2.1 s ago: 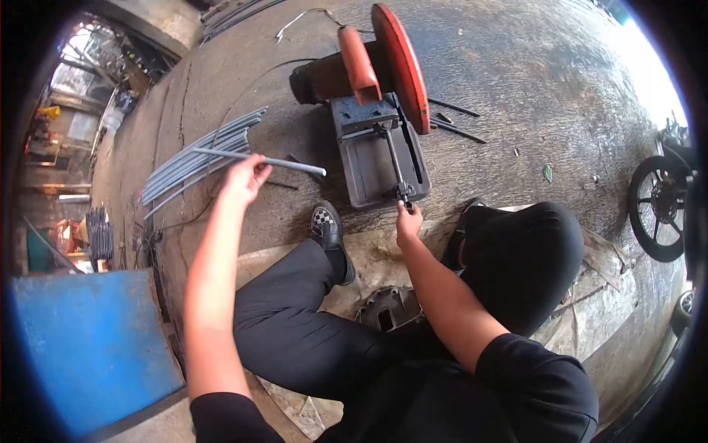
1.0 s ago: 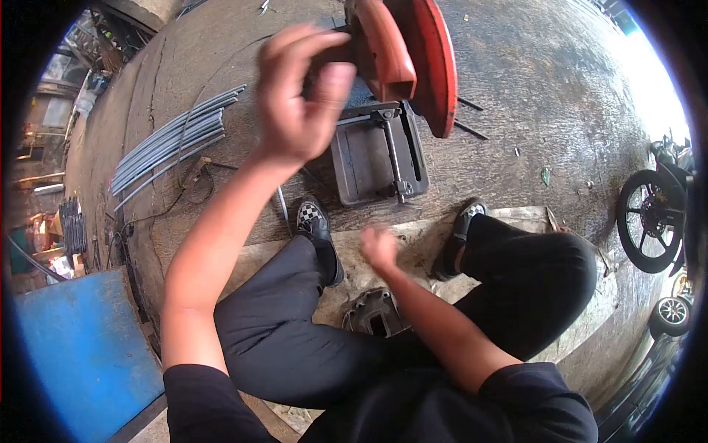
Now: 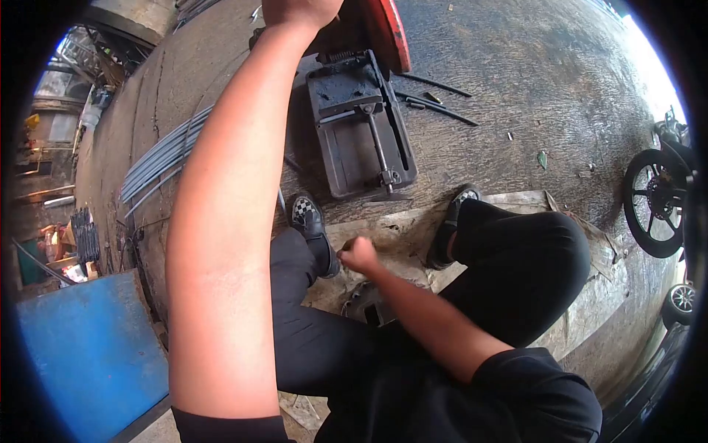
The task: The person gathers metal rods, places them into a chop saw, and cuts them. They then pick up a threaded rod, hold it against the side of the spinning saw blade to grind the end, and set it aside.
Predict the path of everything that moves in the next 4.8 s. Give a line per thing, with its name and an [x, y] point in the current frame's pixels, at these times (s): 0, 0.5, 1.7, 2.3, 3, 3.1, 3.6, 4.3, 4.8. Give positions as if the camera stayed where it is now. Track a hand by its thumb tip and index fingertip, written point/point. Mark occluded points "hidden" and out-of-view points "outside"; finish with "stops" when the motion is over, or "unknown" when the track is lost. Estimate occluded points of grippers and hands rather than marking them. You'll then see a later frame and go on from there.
short metal rod piece: [337, 115] [337, 115] [337, 118] [276, 156] [289, 189] stops
left hand: outside outside [323, 127]/[320, 124] [252, 169]/[254, 166] [202, 144]/[204, 142] [204, 142]/[204, 139] [213, 120]/[197, 123] [209, 129]/[198, 132] [206, 132]/[193, 140]
right hand: [347, 241]/[351, 232] [396, 186]/[398, 191] [338, 139]/[335, 140] [285, 154]/[283, 156] [227, 131]/[230, 129] [220, 123]/[225, 120] [213, 117]/[218, 98] [216, 119]/[217, 111] [217, 121]/[218, 118]

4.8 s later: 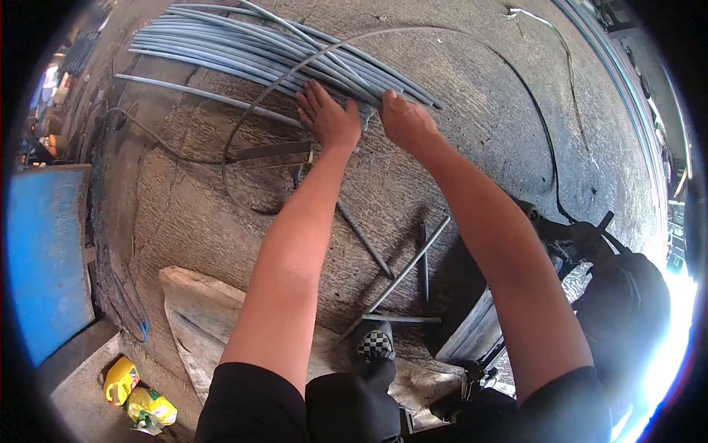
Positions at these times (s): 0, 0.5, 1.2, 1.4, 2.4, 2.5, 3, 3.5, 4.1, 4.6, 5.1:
bundle of three metal rods: [304, 50] [338, 104] [417, 266] [452, 318] [532, 400] [530, 398] [500, 365] [312, 328] [226, 279] stops
long metal rod: [337, 44] [337, 44] [337, 44] [337, 44] [337, 44] [337, 44] [337, 44] [337, 44] [337, 44] [445, 136] [185, 180]
left hand: [350, 97]/[313, 81] [315, 69]/[294, 70] [390, 170]/[396, 175] [426, 216]/[432, 219] [519, 295]/[524, 304] [518, 295]/[523, 304] [508, 340]/[509, 347] [245, 286]/[262, 277] [298, 302]/[266, 286] [304, 268]/[284, 247] [376, 239]/[376, 212]
right hand: [392, 110]/[394, 104] [437, 238]/[447, 234] [468, 396]/[477, 387] [487, 421]/[494, 414] outside/[551, 442] outside/[550, 441] [540, 416]/[546, 409] [458, 407]/[461, 396] [324, 324]/[325, 317] [472, 162]/[474, 153] [275, 223]/[271, 205]

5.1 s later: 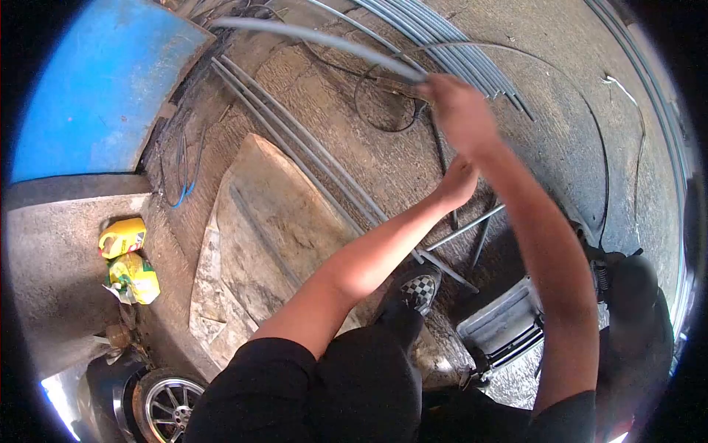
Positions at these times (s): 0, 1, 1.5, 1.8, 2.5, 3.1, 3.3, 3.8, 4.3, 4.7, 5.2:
long metal rod: [360, 51] [331, 161] [326, 153] [326, 153] [326, 153] [326, 153] [326, 153] [326, 153] hidden hidden hidden
small bundle of metal rods: hidden [455, 31] [455, 31] [452, 31] [450, 28] [449, 88] [479, 142] [514, 338] [401, 244] [326, 170] [327, 143]
left hand: [481, 151]/[483, 141] [311, 126]/[287, 120] [313, 123]/[291, 118] [314, 120]/[291, 118] [338, 117]/[316, 104] [449, 76]/[439, 83] [469, 92]/[483, 106] [531, 322]/[524, 336] [383, 210]/[398, 226] [321, 127]/[282, 117] [383, 174]/[376, 145]
right hand: [430, 95]/[429, 87] [466, 138]/[466, 131] [492, 74]/[509, 73] [491, 77]/[506, 78] [490, 82]/[497, 78] [487, 191]/[493, 201] [505, 296]/[508, 300] outside [476, 437]/[488, 435] [403, 269]/[413, 263] [468, 92]/[485, 88]

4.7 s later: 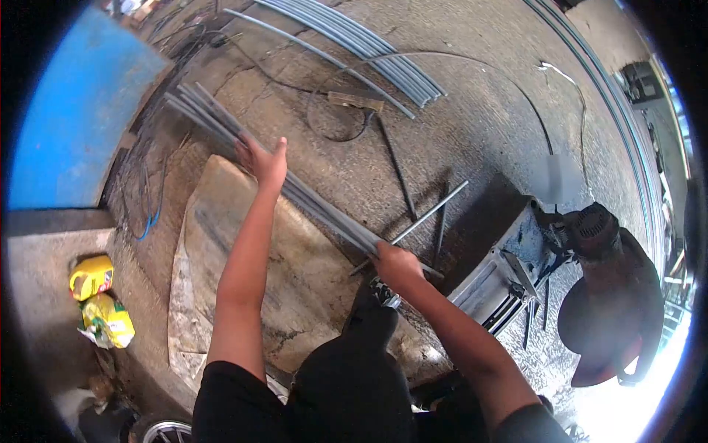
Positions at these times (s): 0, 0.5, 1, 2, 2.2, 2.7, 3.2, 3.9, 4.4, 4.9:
small bundle of metal rods: [288, 183] [284, 157] stops
thick bundle of metal rods: [365, 41] [365, 41] [365, 41] [358, 40] [354, 40] [363, 45] [393, 99] [476, 248] [522, 411] [392, 268]
left hand: [282, 140]/[245, 134] [341, 179]/[332, 154] [340, 178]/[331, 156] [402, 79]/[385, 73] [397, 73]/[377, 73] [381, 55]/[394, 60] [369, 52]/[375, 59] [453, 183]/[457, 192] [523, 341]/[518, 352] [383, 194]/[385, 210]
right hand: [373, 260]/[382, 254] [411, 95]/[426, 90] [401, 87]/[427, 74] [400, 100]/[409, 93] [396, 103]/[411, 94] [418, 118]/[427, 119] [458, 228]/[465, 225] [466, 417]/[478, 404] outside [474, 410]/[487, 395]

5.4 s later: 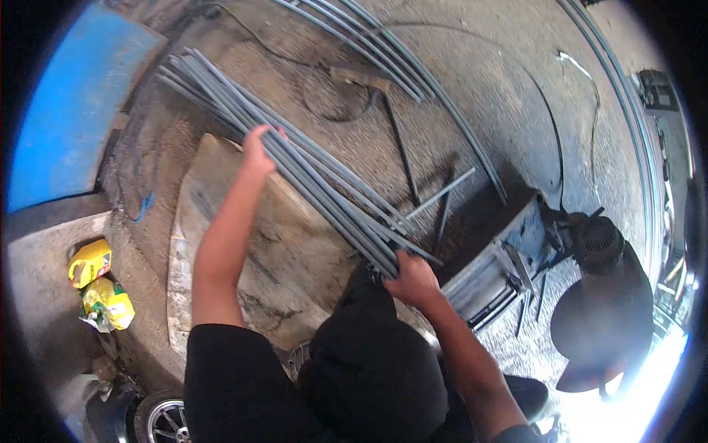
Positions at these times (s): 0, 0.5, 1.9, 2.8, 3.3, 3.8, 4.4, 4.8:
thick bundle of metal rods: [293, 166] [297, 148] [292, 138] stops
bundle of long metal rods: [376, 44] [376, 44] [396, 34] [389, 40] [391, 45] [410, 110] [421, 145] [474, 263]
left hand: [268, 125]/[273, 126] [376, 205]/[385, 170] [400, 94]/[416, 74] [396, 91]/[413, 92] [409, 94]/[416, 92] [486, 265]/[493, 261] [395, 81]/[403, 95] [485, 222]/[479, 235]
right hand: [388, 280]/[398, 260] [392, 237]/[402, 228] [484, 159]/[487, 148] [481, 147]/[484, 136] [476, 141]/[475, 140] [429, 172]/[437, 173] [466, 256]/[469, 250] [495, 403]/[504, 395]

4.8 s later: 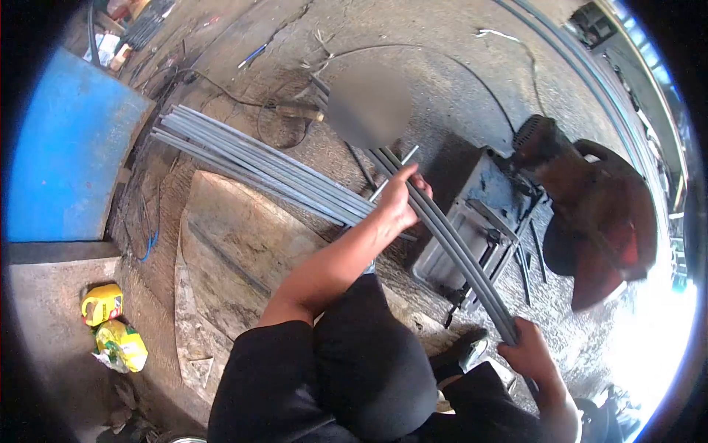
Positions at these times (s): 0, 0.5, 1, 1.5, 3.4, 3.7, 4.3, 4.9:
medium-length metal rod: [384, 185] [384, 185] [384, 185] [384, 185] hidden [427, 175] [423, 226] [423, 226]
bundle of long metal rods: [426, 210] [404, 234] [248, 160] [286, 172] stops
long metal rod: hidden hidden hidden hidden hidden hidden [379, 201] [437, 255]
left hand: [413, 164]/[412, 176] [375, 180]/[377, 204] [227, 137]/[231, 140] [312, 192]/[309, 166] [360, 186]/[362, 177] [355, 190]/[357, 182] [416, 232]/[428, 222] [361, 204]/[360, 195]
right hand: [501, 347]/[510, 336] [497, 395]/[509, 382] [324, 214]/[331, 201] [346, 178]/[348, 170] [421, 83]/[425, 79] [427, 169]/[425, 177] [468, 262]/[467, 245] [552, 326]/[540, 327]

